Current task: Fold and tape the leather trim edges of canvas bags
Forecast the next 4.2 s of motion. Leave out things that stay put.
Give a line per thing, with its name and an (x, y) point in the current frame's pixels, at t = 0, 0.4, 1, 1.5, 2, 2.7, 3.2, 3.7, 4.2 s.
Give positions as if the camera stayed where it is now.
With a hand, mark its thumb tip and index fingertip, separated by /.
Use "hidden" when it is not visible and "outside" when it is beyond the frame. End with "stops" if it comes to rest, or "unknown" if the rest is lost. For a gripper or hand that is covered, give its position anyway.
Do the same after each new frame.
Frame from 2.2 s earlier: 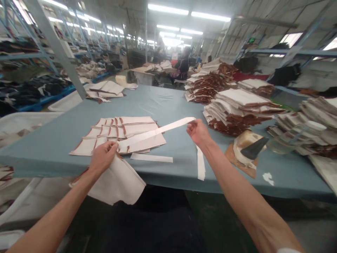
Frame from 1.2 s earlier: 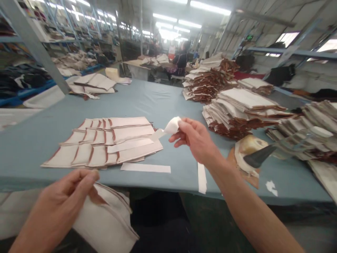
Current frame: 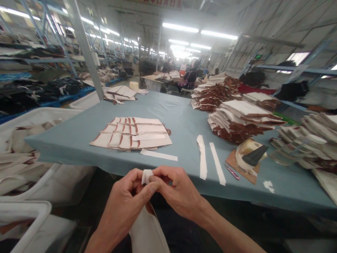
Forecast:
canvas bag with brown leather trim: (147, 231) (147, 217) (123, 162) (122, 164) (123, 158) (157, 195) (163, 198) (154, 218) (154, 213)
white tape strip: hidden (147, 173) (144, 128) (142, 128) (139, 128) stops
white tape strip: (147, 176) (165, 168) (185, 124) (173, 126) (182, 114) (141, 118) (162, 171) (152, 182) (168, 174)
left hand: (156, 180)/(151, 186) (144, 170)/(139, 187) (124, 130)/(123, 136) (129, 130)/(125, 132) (116, 128)/(116, 133) (158, 162)/(162, 161) (148, 162)/(153, 165) (158, 190)/(160, 208) (148, 181)/(149, 194)
right hand: (150, 179)/(144, 185) (171, 163)/(171, 173) (200, 120)/(199, 123) (185, 121)/(185, 122) (184, 110)/(184, 113) (149, 106)/(155, 118) (188, 178)/(183, 188) (154, 188)/(153, 183) (168, 168)/(168, 174)

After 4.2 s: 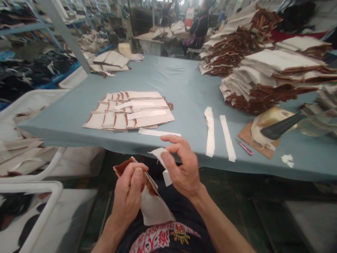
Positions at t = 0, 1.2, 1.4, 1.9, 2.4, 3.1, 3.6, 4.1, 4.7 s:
canvas bag with brown leather trim: (150, 200) (142, 200) (146, 206) (136, 202) (135, 198) (139, 196) (145, 206) (147, 210) (138, 250)
white tape strip: (163, 160) (163, 190) (157, 188) (150, 185) (149, 183) (149, 183) (152, 197) (150, 208) (146, 252)
left hand: (142, 168)/(145, 179) (139, 182)/(142, 198) (143, 180)/(146, 195) (133, 180)/(142, 192) (134, 177)/(140, 190) (137, 178)/(143, 184) (139, 188)/(143, 194) (138, 188)/(136, 196) (130, 200)/(137, 214)
right hand: (163, 153)/(164, 159) (148, 188)/(154, 197) (148, 187)/(156, 196) (142, 183)/(151, 192) (140, 181)/(148, 190) (141, 179)/(150, 188) (137, 182)/(149, 192) (142, 179)/(157, 195) (126, 210)/(124, 189)

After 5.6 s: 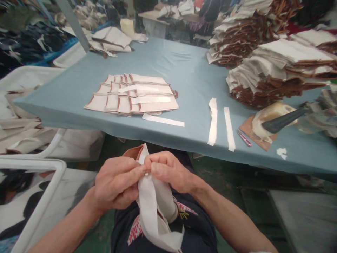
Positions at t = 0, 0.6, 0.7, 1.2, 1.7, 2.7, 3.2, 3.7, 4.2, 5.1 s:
canvas bag with brown leather trim: (159, 197) (145, 201) (148, 199) (152, 201) (146, 194) (157, 199) (145, 201) (160, 196) (165, 204) (156, 201)
white tape strip: (149, 211) (153, 217) (155, 216) (158, 212) hidden hidden hidden hidden hidden hidden
right hand: (140, 172)/(154, 178) (146, 179)/(157, 185) (147, 183)/(157, 185) (151, 175)/(157, 178) (162, 180)/(169, 171) (159, 174)/(167, 157) (157, 162)/(162, 168) (163, 162)/(170, 164) (161, 164)/(165, 166) (161, 167)/(163, 169)

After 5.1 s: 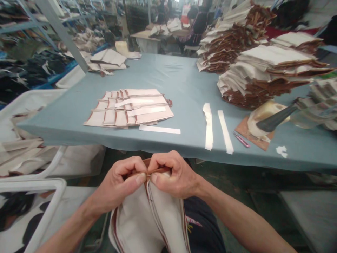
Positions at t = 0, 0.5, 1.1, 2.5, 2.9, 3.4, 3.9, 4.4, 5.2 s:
canvas bag with brown leather trim: (150, 214) (145, 216) (162, 218) (162, 211) (165, 209) (166, 204) (165, 198) (169, 202) (159, 205)
left hand: (145, 171)/(136, 184) (142, 172)/(125, 191) (123, 180)/(133, 184) (148, 174)/(143, 191) (143, 174)/(143, 186) (144, 175)/(147, 183) (146, 177)/(151, 179) (142, 177)/(150, 180) (145, 185)/(141, 198)
right hand: (154, 179)/(156, 181) (150, 181)/(154, 180) (156, 187)/(166, 184) (156, 177)/(159, 179) (157, 174)/(159, 177) (159, 177)/(159, 177) (157, 175)/(159, 177) (159, 181)/(162, 181) (151, 183)/(157, 191)

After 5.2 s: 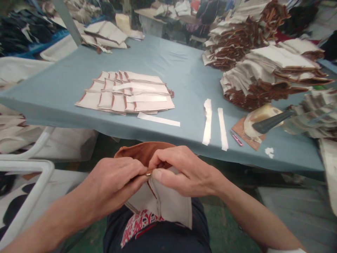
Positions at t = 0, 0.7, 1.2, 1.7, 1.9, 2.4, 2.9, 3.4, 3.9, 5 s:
canvas bag with brown leather trim: (159, 193) (152, 189) (145, 202) (148, 196) (152, 189) (163, 194) (161, 190) (158, 183) (165, 175) (148, 144)
left hand: (145, 172)/(139, 185) (144, 173)/(139, 185) (151, 170)/(128, 186) (129, 173)/(114, 190) (131, 173)/(136, 177) (161, 182)/(145, 188) (153, 169)/(148, 184) (150, 159)/(142, 176) (150, 156)/(149, 170) (147, 140)/(145, 153)
right hand: (152, 171)/(158, 179) (150, 171)/(152, 177) (147, 178)/(154, 184) (166, 167)/(170, 164) (160, 186)/(168, 177) (153, 191)/(166, 182) (160, 173)/(164, 174) (154, 164)/(155, 159) (154, 159)/(151, 149) (165, 127)/(166, 125)

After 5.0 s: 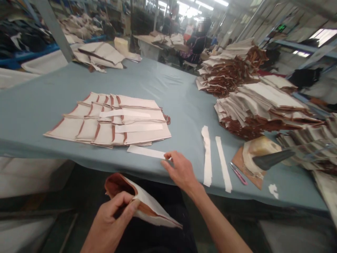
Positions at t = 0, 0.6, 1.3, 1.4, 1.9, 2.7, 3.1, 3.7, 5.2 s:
canvas bag with brown leather trim: (140, 200) (127, 250) outside outside outside outside outside outside outside
white tape strip: (149, 153) (145, 165) outside outside hidden outside outside outside outside
left hand: (138, 196)/(135, 213) (136, 189)/(133, 173) (151, 235)/(155, 240) (155, 243)/outside outside outside outside outside outside
right hand: (162, 163)/(162, 160) (154, 167)/(157, 172) (156, 251)/(155, 224) outside outside (169, 244)/(165, 245) outside outside (144, 240)/outside

